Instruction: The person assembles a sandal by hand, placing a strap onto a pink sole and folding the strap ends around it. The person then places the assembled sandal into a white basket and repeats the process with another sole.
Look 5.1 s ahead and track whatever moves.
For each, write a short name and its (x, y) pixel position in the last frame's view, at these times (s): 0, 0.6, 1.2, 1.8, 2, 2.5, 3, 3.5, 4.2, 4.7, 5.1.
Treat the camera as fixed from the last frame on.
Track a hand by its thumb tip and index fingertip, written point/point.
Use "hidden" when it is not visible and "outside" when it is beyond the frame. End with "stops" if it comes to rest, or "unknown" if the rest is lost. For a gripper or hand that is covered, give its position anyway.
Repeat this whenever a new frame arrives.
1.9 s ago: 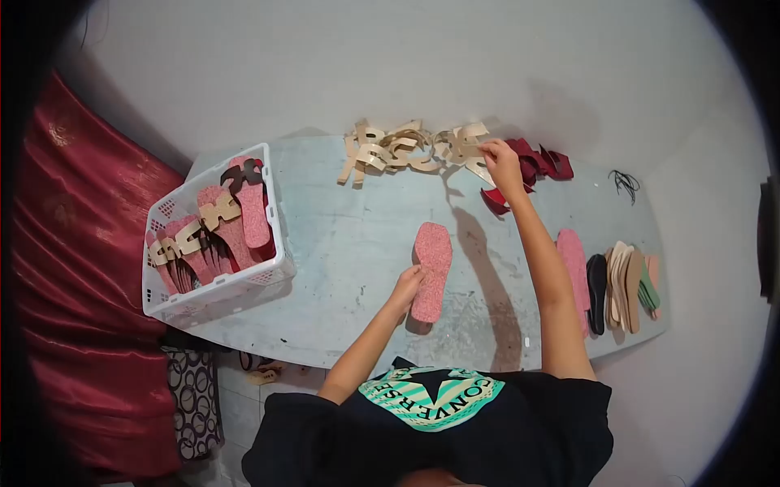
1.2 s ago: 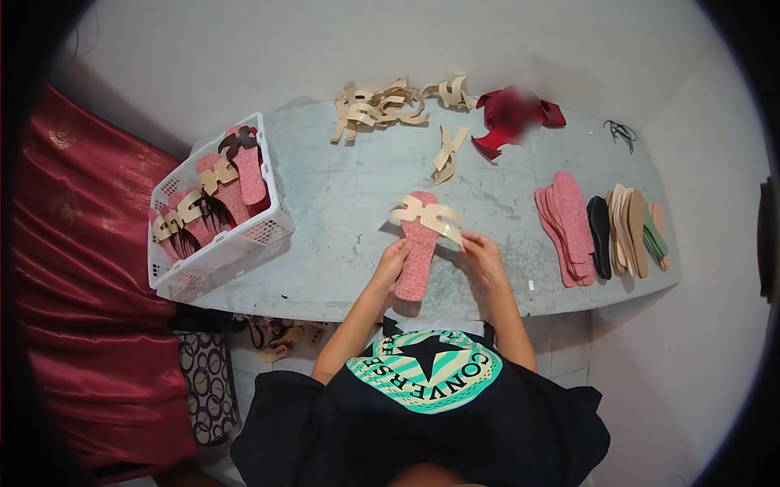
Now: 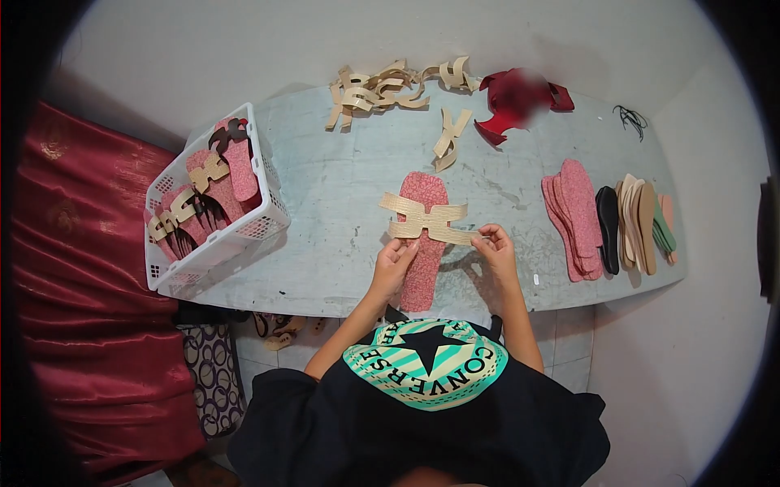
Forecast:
pink speckled sole: (422, 241) (423, 243) (422, 248) (423, 249) (422, 250) (423, 248) (424, 249) (422, 245) (374, 214) (396, 251) (400, 250)
beige H-shaped strap: (427, 220) (427, 221) (425, 224) (424, 228) (423, 229) (425, 228) (426, 227) (422, 223) (367, 194) (405, 228) (409, 233)
left hand: (414, 244)/(418, 234) (412, 240)/(420, 233) (420, 243)/(422, 235) (420, 239)/(425, 230) (420, 239)/(423, 228) (421, 239)/(428, 234) (419, 235)/(429, 233) (417, 231)/(426, 225) (384, 204)/(382, 195) (416, 247)/(415, 230) (413, 249)/(410, 232)

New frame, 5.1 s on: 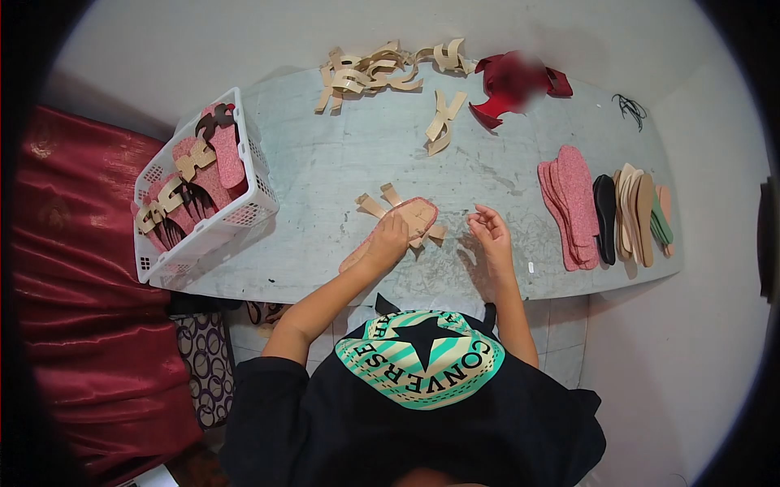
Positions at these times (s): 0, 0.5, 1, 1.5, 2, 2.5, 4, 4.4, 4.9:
left hand: (404, 235)/(401, 218) (420, 261)/(400, 220) (406, 240)/(400, 222) (403, 238)/(400, 223) (410, 247)/(414, 234) (408, 245)/(414, 234) (405, 243)/(413, 236) (395, 209)/(384, 186) (394, 208)/(395, 203)
right hand: (472, 223)/(475, 206) (469, 224)/(471, 209) (460, 240)/(461, 226) (447, 252)/(448, 227) (436, 254)/(443, 230) (438, 243)/(441, 228) (418, 221)/(435, 174) unknown

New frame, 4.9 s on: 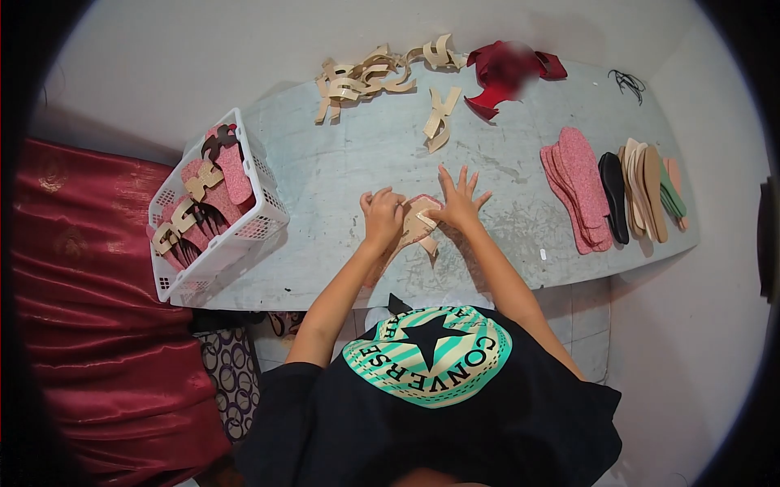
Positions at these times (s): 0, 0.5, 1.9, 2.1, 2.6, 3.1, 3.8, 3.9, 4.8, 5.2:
beige H-shaped strap: (416, 222) (414, 221) (414, 220) (415, 221) (413, 221) (411, 221) (411, 222) (411, 223) (425, 239) (424, 236)
left hand: (401, 205)/(401, 201) (409, 219)/(412, 210) (419, 229)/(417, 214) (424, 237)/(416, 214) (426, 238)/(415, 212) (427, 239)/(414, 213) (430, 249)/(410, 214) (432, 250)/(405, 213) (422, 289)/(428, 230) (429, 269)/(422, 253)

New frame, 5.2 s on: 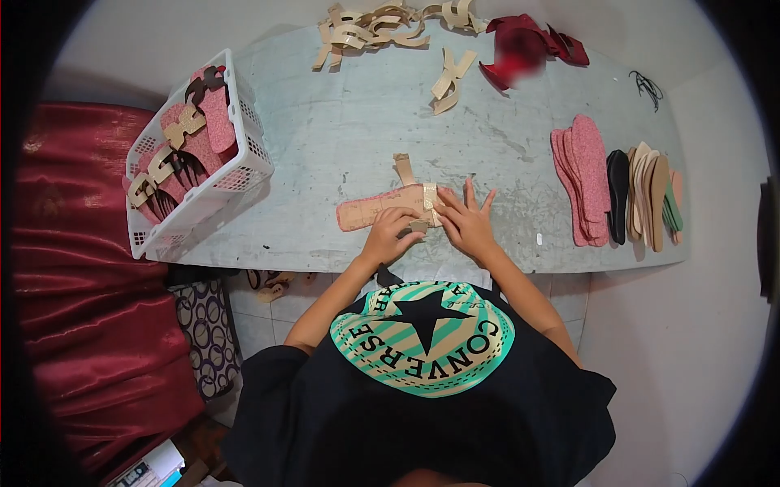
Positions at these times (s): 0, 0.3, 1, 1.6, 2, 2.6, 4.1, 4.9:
left hand: (422, 239)/(417, 221) (419, 216)/(404, 216) (419, 207)/(407, 204) (416, 202)/(405, 197) (418, 203)/(404, 192) (415, 203)/(387, 177) (406, 203)/(410, 197) (402, 214)/(410, 206)

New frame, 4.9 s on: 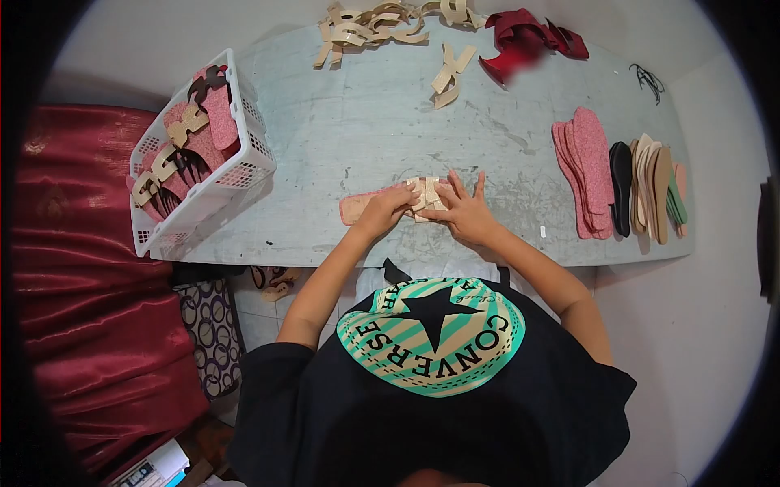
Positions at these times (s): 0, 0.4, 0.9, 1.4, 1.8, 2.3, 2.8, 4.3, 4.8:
pink speckled sole: (397, 203) (396, 203) (397, 203) (396, 202) (397, 201) (395, 200) (378, 196) (120, 224) (130, 186)
beige H-shaped strap: (423, 198) (423, 197) (423, 199) (424, 198) (426, 196) (425, 197) (407, 200) (118, 225) (121, 181)
left hand: (407, 208)/(415, 200) (405, 213)/(418, 203) (412, 223)/(421, 201) (426, 225)/(420, 201) (426, 222)/(420, 201) (413, 212)/(420, 194) (389, 210)/(400, 190) (130, 220)/(120, 217) (125, 179)/(118, 175)
right hand: (441, 217)/(422, 213) (440, 219)/(421, 215) (443, 214)/(433, 197) (442, 215)/(434, 201) (445, 215)/(434, 197) (448, 208)/(432, 193) (427, 214)/(418, 203) (116, 220)/(108, 217) (117, 177)/(108, 167)

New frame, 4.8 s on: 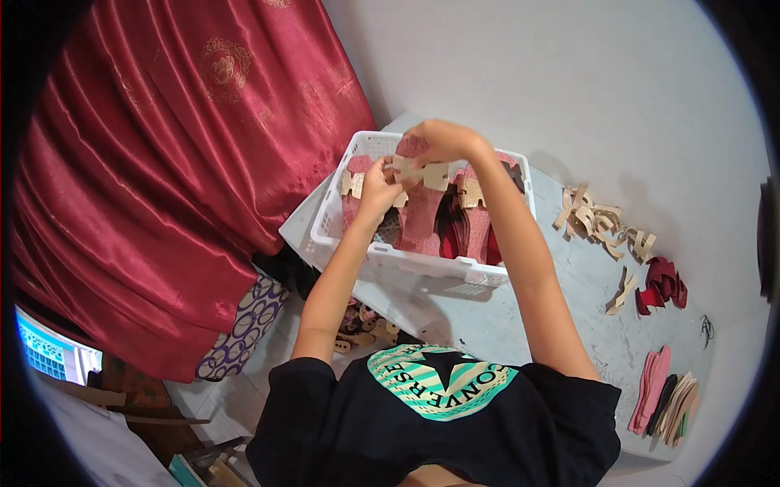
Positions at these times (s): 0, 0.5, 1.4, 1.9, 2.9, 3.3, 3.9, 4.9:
pink speckled sole: (414, 189) (416, 212) (416, 214) (416, 212) (415, 210) (417, 207) (413, 204) (409, 203)
beige H-shaped strap: (407, 172) (416, 199) (416, 198) (415, 193) (415, 192) stops
left hand: (416, 178)/(402, 159) (412, 205)/(392, 183) (417, 202)/(397, 191) (416, 200)/(398, 190) (413, 200)/(395, 189) (410, 196)/(392, 192) (409, 181)/(390, 180) (597, 313)/(603, 303)
right hand: (416, 167)/(405, 141) (412, 194)/(402, 172) (412, 193)/(413, 165) (418, 233)/(422, 185) unknown

